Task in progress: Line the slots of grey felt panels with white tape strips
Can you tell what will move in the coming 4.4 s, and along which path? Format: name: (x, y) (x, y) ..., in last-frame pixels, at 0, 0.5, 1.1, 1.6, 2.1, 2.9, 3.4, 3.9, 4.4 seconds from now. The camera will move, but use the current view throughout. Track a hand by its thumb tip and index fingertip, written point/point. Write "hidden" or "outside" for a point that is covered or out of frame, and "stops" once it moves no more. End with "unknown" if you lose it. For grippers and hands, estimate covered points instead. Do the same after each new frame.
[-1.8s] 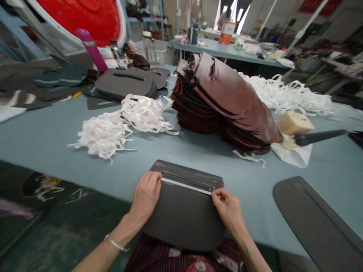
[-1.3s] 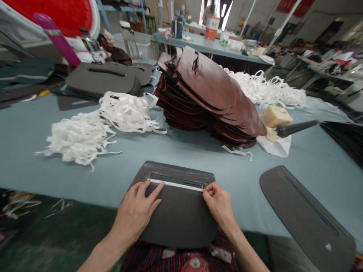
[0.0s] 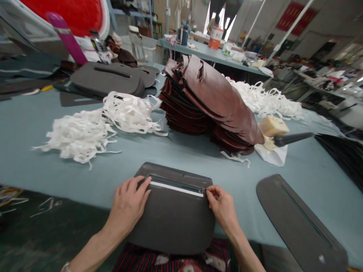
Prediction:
grey slotted panel with brown leather back: (172, 210) (172, 210) (172, 210) (172, 210) (172, 210) (172, 210) (165, 212) (159, 205) (160, 204)
white tape strip: (176, 189) (171, 187) (169, 186) (169, 187) (169, 187) (169, 186) (169, 188) (164, 182) (178, 190)
left hand: (148, 190)/(152, 179) (190, 197)/(198, 188) (188, 197)/(196, 188) (188, 197)/(196, 187) (189, 196)/(195, 187) (184, 194)/(191, 188) (146, 180)/(136, 166) (139, 169)/(138, 161) (140, 178)/(145, 168)
right hand: (208, 192)/(206, 192) (204, 189)/(201, 190) (202, 190)/(202, 192) (200, 190)/(200, 192) (201, 186)/(208, 190) (205, 189)/(207, 191) (173, 189)/(174, 188) (178, 189)/(181, 189) (156, 174)/(150, 174)

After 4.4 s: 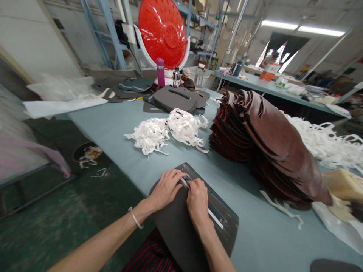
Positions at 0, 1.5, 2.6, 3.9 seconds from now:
grey slotted panel with brown leather back: (190, 219) (188, 224) (190, 231) (205, 200)
white tape strip: (210, 213) (194, 198) (201, 216) (196, 199)
left hand: (180, 185)/(187, 178) (182, 190)/(188, 189) (197, 223)/(201, 208) (173, 166)/(180, 163)
right hand: (193, 187)/(187, 184) (204, 217)/(198, 208) (225, 258)/(221, 253) (193, 206)/(194, 200)

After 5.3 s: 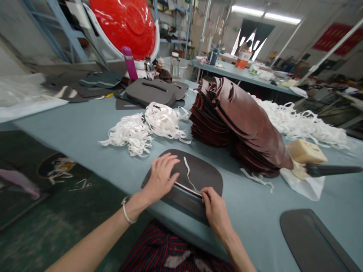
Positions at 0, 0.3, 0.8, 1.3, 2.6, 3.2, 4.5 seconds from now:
white tape strip: (189, 175) (190, 202) (180, 195) (180, 194) (180, 193) (178, 188) (195, 196)
left hand: (177, 174)/(181, 164) (180, 198)/(178, 204) (156, 181)/(158, 185) (153, 179)/(153, 183) (162, 202)/(170, 187) (166, 199)/(173, 184) (162, 182)/(165, 169)
right hand: (204, 193)/(200, 195) (210, 206)/(205, 209) (204, 206)/(204, 212) (203, 208)/(205, 213) (208, 210)/(207, 214) (200, 204)/(193, 196) (172, 176)/(167, 173)

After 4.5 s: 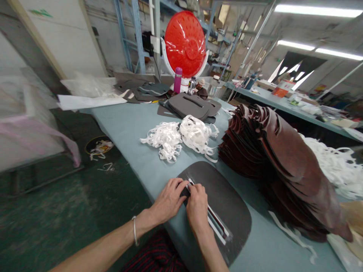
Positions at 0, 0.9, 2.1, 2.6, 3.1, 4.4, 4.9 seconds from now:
grey slotted panel with brown leather back: (216, 210) (216, 210) (217, 227) (322, 213) (295, 145) stops
grey slotted panel with pale spot: outside outside outside outside outside outside (219, 253)
white tape strip: (213, 225) (199, 211) (198, 231) hidden hidden hidden hidden
left hand: (184, 196)/(190, 184) (184, 197)/(191, 188) (181, 226)/(196, 219) (293, 177)/(277, 177) (307, 173)/(317, 155) (198, 218)/(195, 220) (189, 222)/(196, 210)
right hand: (194, 193)/(189, 188) (216, 238)/(210, 234) unknown

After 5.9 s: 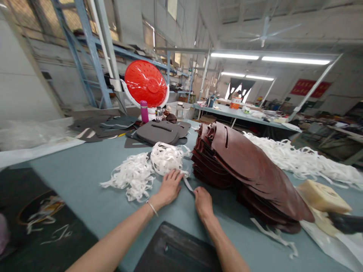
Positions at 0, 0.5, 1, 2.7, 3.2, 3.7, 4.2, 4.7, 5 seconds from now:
white tape strip: (188, 185) (198, 217) (195, 257) (181, 237) (209, 266) (204, 261) (194, 251) (188, 244) (192, 247)
left hand: (179, 186)/(185, 176) (209, 223)/(208, 222) (166, 240)/(163, 244) (173, 262)/(184, 245) unknown
right hand: (198, 193)/(195, 196) (222, 234)/(219, 239) outside (208, 270)/(209, 262) unknown

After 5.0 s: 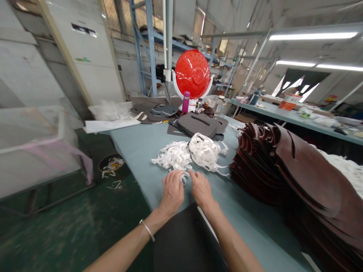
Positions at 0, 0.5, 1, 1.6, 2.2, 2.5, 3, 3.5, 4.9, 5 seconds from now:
grey slotted panel with pale spot: (184, 243) (184, 243) (184, 243) (184, 243) (184, 243) (184, 243) (184, 243) (184, 243) outside outside
white tape strip: hidden (225, 202) (229, 258) (223, 271) (219, 266) (220, 264) (220, 263) (221, 264) (215, 243) (217, 240)
left hand: (182, 183)/(186, 173) (176, 169)/(178, 159) (231, 260)/(224, 259) (207, 244)/(206, 246) (195, 226)/(193, 229) (191, 223)/(192, 227) (195, 226)/(198, 226) (183, 242)/(206, 239) (200, 215)/(201, 198) (201, 211)/(202, 196)
right hand: (196, 181)/(189, 172) (227, 217)/(224, 222) (231, 259)/outside outside outside outside outside outside (224, 257)/(223, 256) (227, 257)/(225, 262)

